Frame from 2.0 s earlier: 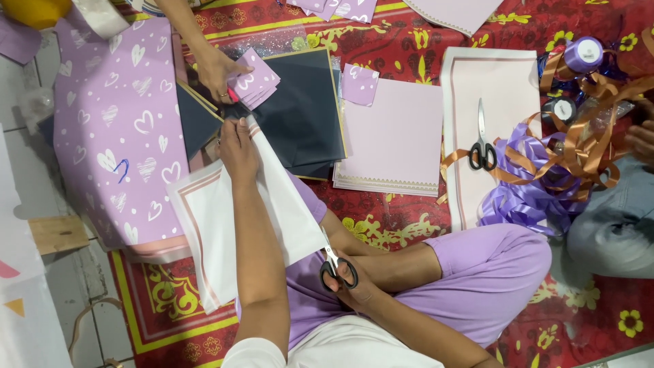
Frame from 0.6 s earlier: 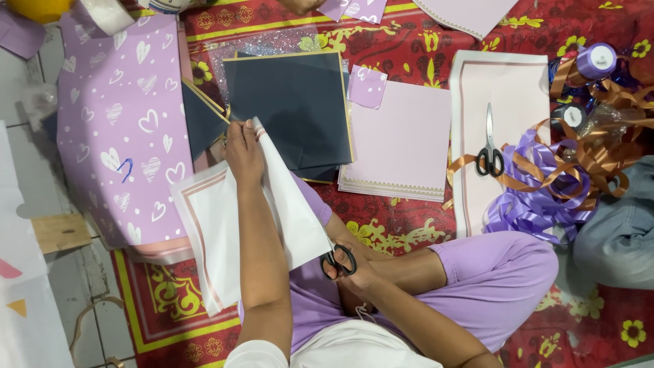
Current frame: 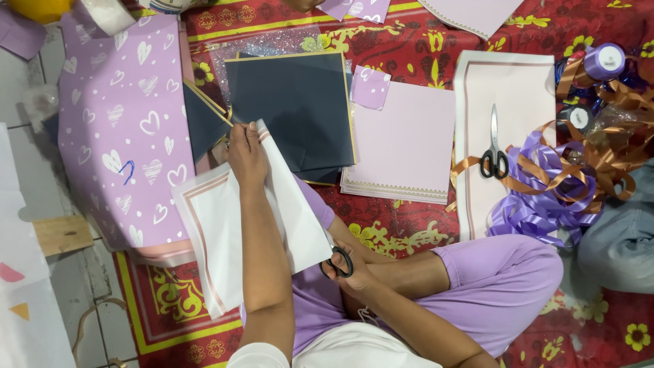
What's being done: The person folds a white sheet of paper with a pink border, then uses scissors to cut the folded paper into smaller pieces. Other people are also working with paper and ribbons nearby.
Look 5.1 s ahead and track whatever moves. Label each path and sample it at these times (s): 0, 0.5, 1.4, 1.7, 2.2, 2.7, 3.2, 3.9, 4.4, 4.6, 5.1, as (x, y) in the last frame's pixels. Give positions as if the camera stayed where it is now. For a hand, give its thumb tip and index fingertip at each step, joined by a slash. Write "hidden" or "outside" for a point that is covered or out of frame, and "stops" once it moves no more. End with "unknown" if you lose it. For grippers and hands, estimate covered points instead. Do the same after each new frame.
black-handled scissors: (335, 252) (334, 247) (329, 233) (327, 229) (319, 218) (315, 211) (311, 204) (304, 193) (302, 187) (301, 186) (301, 181)
right hand: (333, 252)/(325, 257) (333, 245)/(326, 252) (324, 236)/(312, 225) (324, 224)/(316, 232) (317, 210)/(315, 223) (313, 206)/(313, 220) (307, 199)/(312, 214) (308, 183)/(308, 207) (303, 179)/(305, 204) (300, 180)/(305, 203) (296, 173)/(303, 189)

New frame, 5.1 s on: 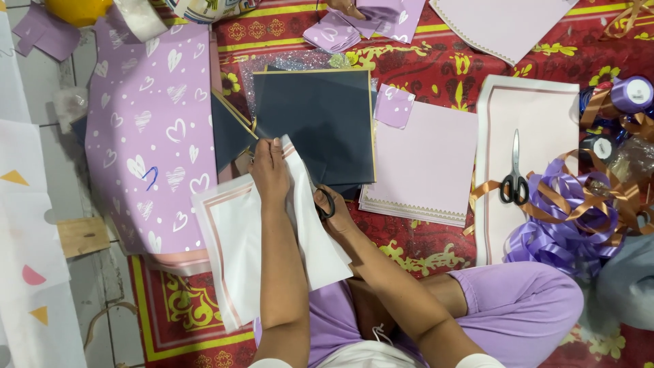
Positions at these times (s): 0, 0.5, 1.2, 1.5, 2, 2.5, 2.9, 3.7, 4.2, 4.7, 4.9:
black-handled scissors: (319, 194) (328, 176) (353, 207) (365, 220) (381, 298) (362, 261) (366, 269) (385, 278) (372, 274) (347, 237) (334, 219)
right hand: (315, 187)/(321, 202) (329, 170)/(330, 186) (359, 204)/(341, 205) (374, 220)/(346, 215) (404, 306)/(370, 302) (367, 255)/(349, 257) (369, 265)/(352, 267) (391, 285)/(367, 274) (373, 271)/(360, 278) (347, 234)/(335, 233) (339, 219)/(328, 220)

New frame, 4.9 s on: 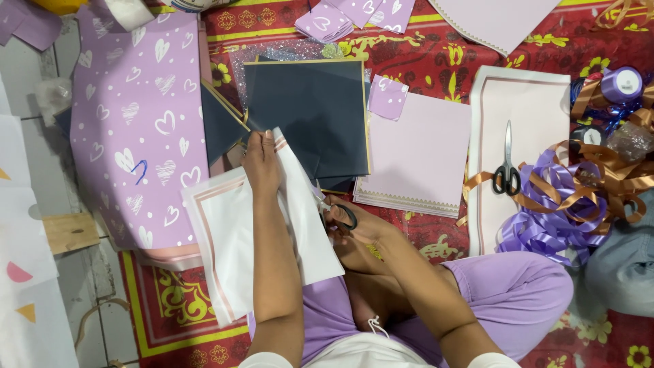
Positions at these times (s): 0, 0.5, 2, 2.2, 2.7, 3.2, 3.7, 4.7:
black-handled scissors: (327, 209) (323, 188) (306, 166) (306, 166) (301, 158) (295, 149) (351, 134) (397, 217)
right hand: (332, 208)/(321, 211) (331, 180)/(316, 186) (306, 163)/(304, 171) (300, 164)/(301, 171) (299, 152)/(300, 165) (289, 147)/(296, 158) (332, 142)/(352, 131) (392, 233)/(394, 222)

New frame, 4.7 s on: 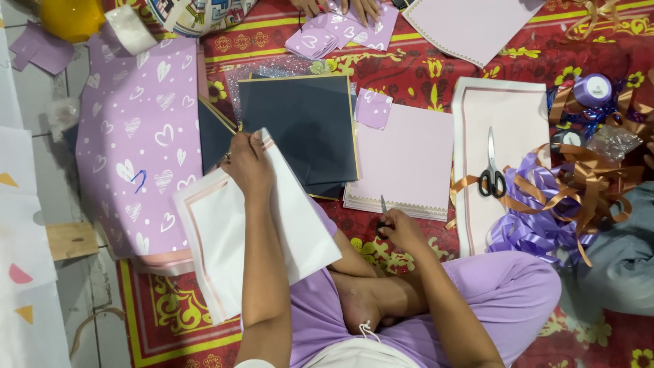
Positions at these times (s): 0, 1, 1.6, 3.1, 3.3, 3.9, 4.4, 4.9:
black-handled scissors: (386, 219) hidden hidden (386, 233) stops
white paper with pink border: (257, 225) (385, 177) (399, 178) (351, 171) (325, 152) (301, 133) (323, 159) (339, 161)
white paper piece with pink border: hidden hidden hidden (399, 172) (386, 170) (401, 170) (395, 171) (424, 187)
left hand: (257, 130)/(258, 143) (328, 172)/(326, 160) (354, 174)/(352, 166) (339, 165)/(335, 153) (304, 154)/(301, 144) (307, 153)/(289, 120) (301, 139)/(297, 110) (340, 149)/(343, 124)
right hand: (383, 235)/(384, 224) (434, 178)/(444, 173) (432, 177)/(449, 165) (406, 180)/(400, 201) (417, 184)/(415, 186) (426, 195)/(420, 179) (432, 182)/(428, 176) (492, 194)/(491, 194)

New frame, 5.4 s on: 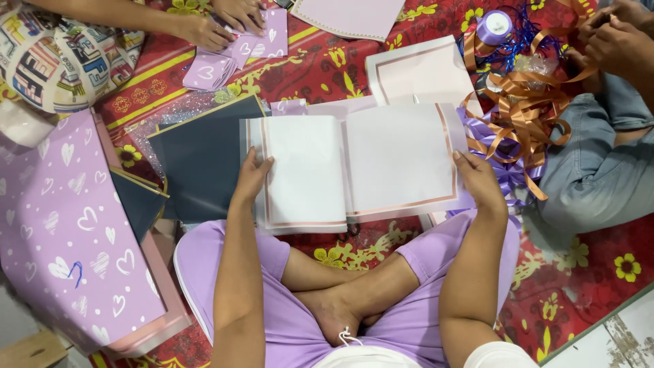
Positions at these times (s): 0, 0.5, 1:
white paper with pink border: (296, 172) (278, 173) (280, 174)
left hand: (270, 161)/(264, 147) (236, 166)/(225, 156) (231, 167)/(221, 157)

